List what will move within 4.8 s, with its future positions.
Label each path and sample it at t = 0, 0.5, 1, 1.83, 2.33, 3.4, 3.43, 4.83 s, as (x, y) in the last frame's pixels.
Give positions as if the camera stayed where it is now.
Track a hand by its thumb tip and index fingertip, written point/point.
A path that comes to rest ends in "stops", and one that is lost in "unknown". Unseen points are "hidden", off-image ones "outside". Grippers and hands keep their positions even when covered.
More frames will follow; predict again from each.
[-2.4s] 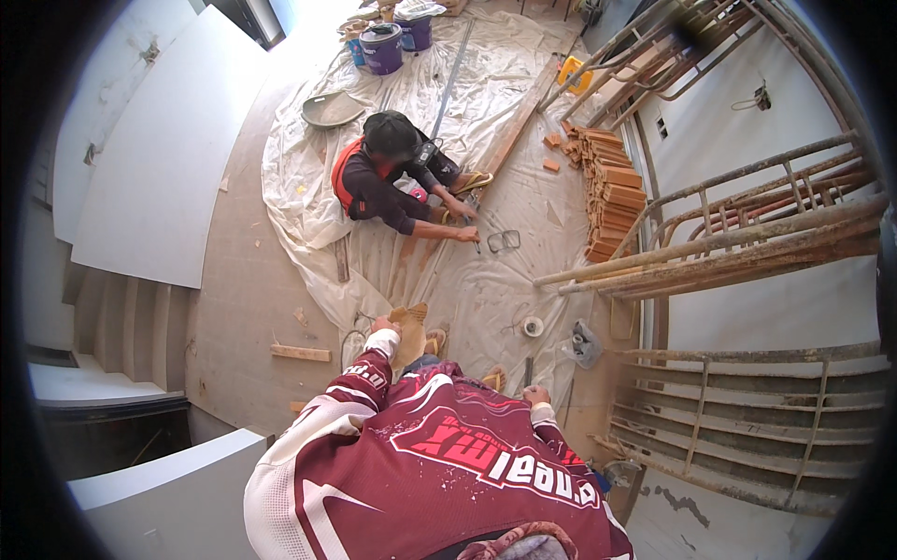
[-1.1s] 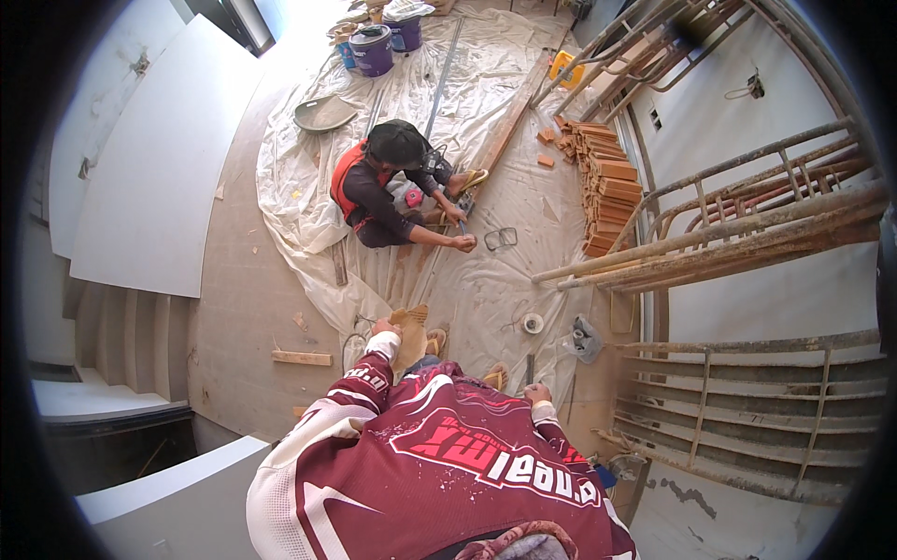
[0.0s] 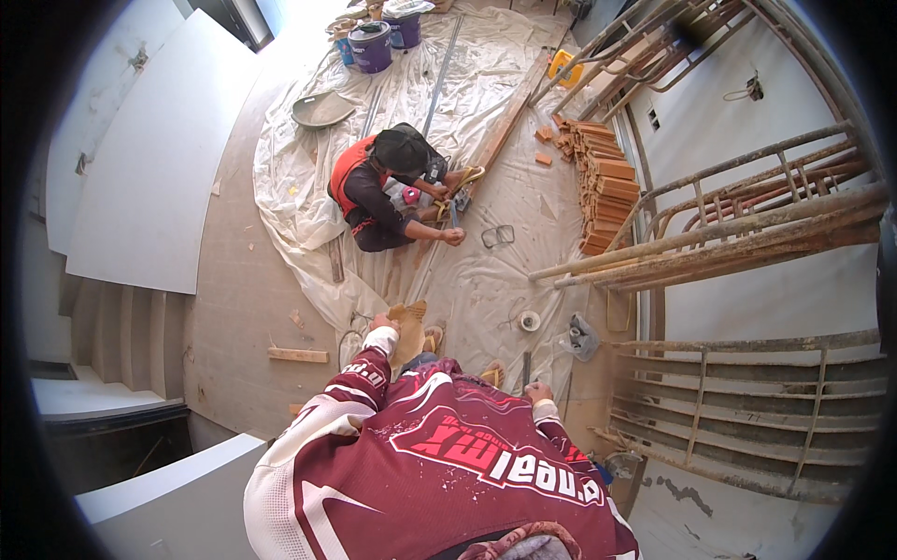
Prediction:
tan sandpaper sheet: (408, 329) (406, 331) (403, 329) (359, 399) (347, 331) (410, 292) (415, 294) (496, 301)
blue rebar bending lever: (454, 217) (454, 217) (454, 217) (454, 217) (454, 217) hidden hidden (416, 229)
left hand: (395, 322)/(388, 319) (394, 323)/(387, 320) (394, 323)/(385, 317) (351, 398)/(346, 397) (335, 333)/(333, 333) (386, 277)/(381, 281) (385, 281)/(379, 282) (290, 280)/(275, 288)
right hand: (525, 387)/(528, 387) (524, 387)/(527, 388) (524, 387)/(525, 387) (530, 385)/(533, 383) (493, 353)/(498, 353) (422, 273)/(426, 275) (430, 278)/(435, 281) (401, 244)/(401, 246)

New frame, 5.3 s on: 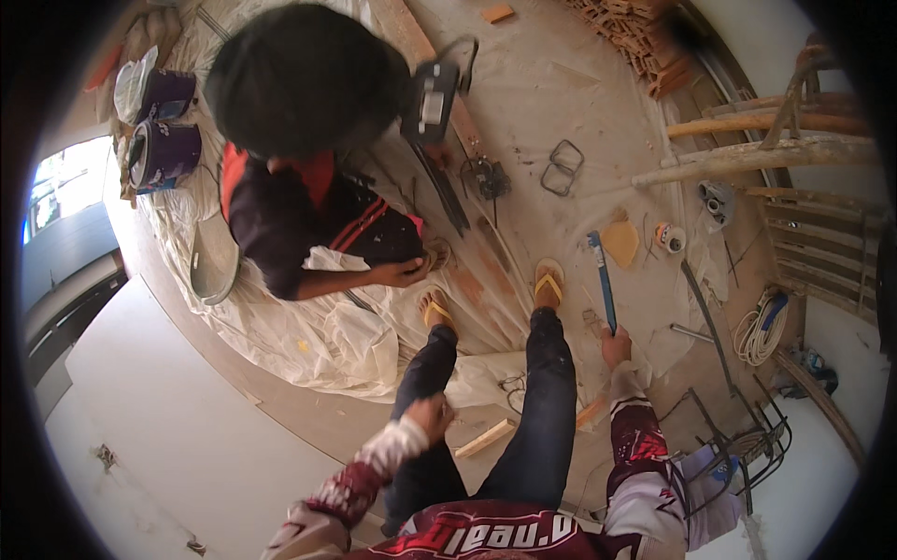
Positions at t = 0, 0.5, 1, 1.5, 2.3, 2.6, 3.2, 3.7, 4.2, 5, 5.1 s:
blue rebar bending lever: (605, 286) (553, 278) (539, 239) (519, 204) (528, 215) (529, 197) (528, 188) (528, 198) (528, 198) (520, 213) (519, 213)
left hand: (457, 414)/(448, 413) (459, 196)/(454, 201) (452, 158)/(452, 173) (449, 160)/(456, 170) (454, 160)/(458, 166) (456, 158)/(455, 165) (455, 162)/(459, 172) (452, 161)/(457, 171) (455, 157)/(458, 168) stops
right hand: (601, 327)/(602, 331) (562, 325)/(566, 331) (558, 276)/(563, 283) (550, 231)/(555, 235) (564, 234)/(574, 238) (570, 205)/(582, 207) (571, 183)/(585, 181) (568, 201)/(583, 201) (570, 203)/(585, 203) (561, 226)/(572, 228) (561, 226)/(572, 228)

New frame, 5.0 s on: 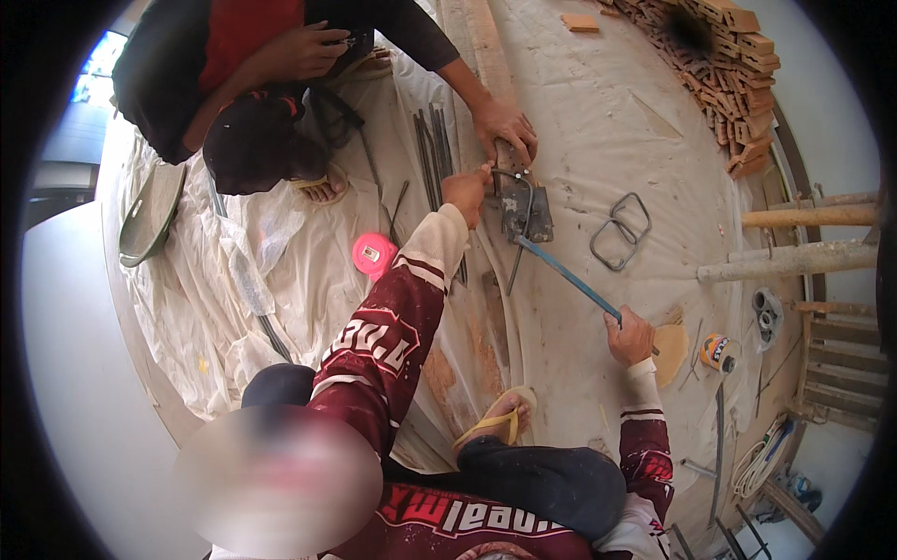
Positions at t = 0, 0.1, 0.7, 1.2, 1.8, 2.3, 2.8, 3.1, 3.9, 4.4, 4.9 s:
blue rebar bending lever: (569, 276) (567, 275) (570, 280) (579, 278) (582, 269) (576, 274) (571, 281) (566, 292) (551, 308) (535, 321) (493, 323)
bent steel rebar rod: (530, 213) (528, 213) (530, 218) (531, 217) (533, 216) (532, 216) (530, 219) (533, 222) (526, 224) (517, 238) (513, 234)
right hand: (608, 314)/(620, 321) (607, 315)/(620, 321) (610, 317)/(623, 325) (617, 309)/(633, 317) (624, 300)/(642, 308) (613, 312)/(630, 322) (606, 320)/(624, 330) (594, 337)/(608, 349) (570, 372)/(576, 380) (553, 383)/(564, 392) (478, 385)/(484, 393)

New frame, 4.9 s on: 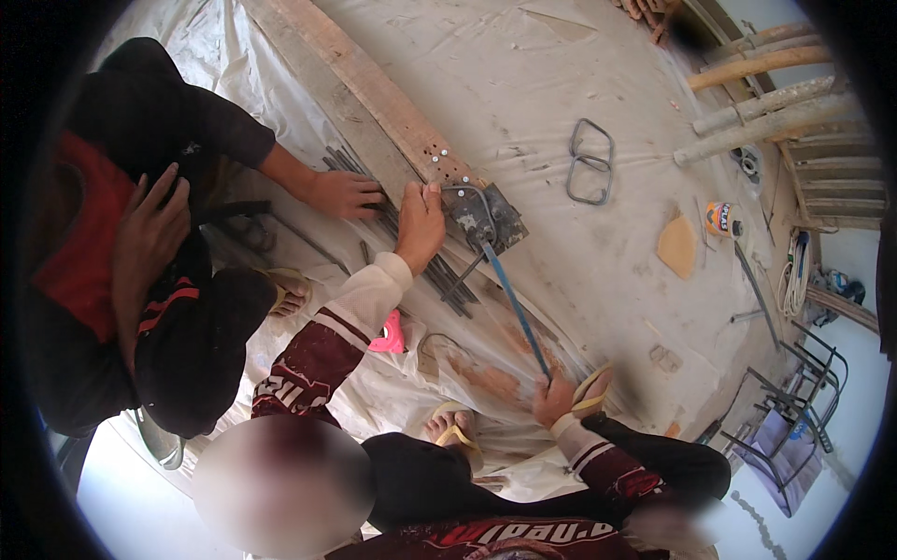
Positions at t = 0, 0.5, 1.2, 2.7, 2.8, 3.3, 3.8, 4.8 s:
blue rebar bending lever: (517, 312) (478, 290) (443, 291) (537, 313) (542, 318) (524, 328) (526, 310) (509, 331)
bent steel rebar rod: (492, 231) (460, 202) (413, 203) (528, 242) (533, 243) (528, 249) (519, 237) (529, 249)
left hand: (433, 185)/(429, 198) (404, 159)/(399, 169) (386, 124)/(375, 146) (488, 184)/(482, 215) (488, 184)/(482, 217) (486, 187)/(478, 223) (482, 179)/(472, 205) (485, 185)/(478, 220)
right hand: (538, 376)/(545, 375) (487, 365)/(492, 371) (484, 354)/(488, 364) (556, 375)/(553, 380) (555, 377)/(556, 383) (534, 390)/(532, 402) (545, 374)/(544, 378) (515, 396)/(510, 407)

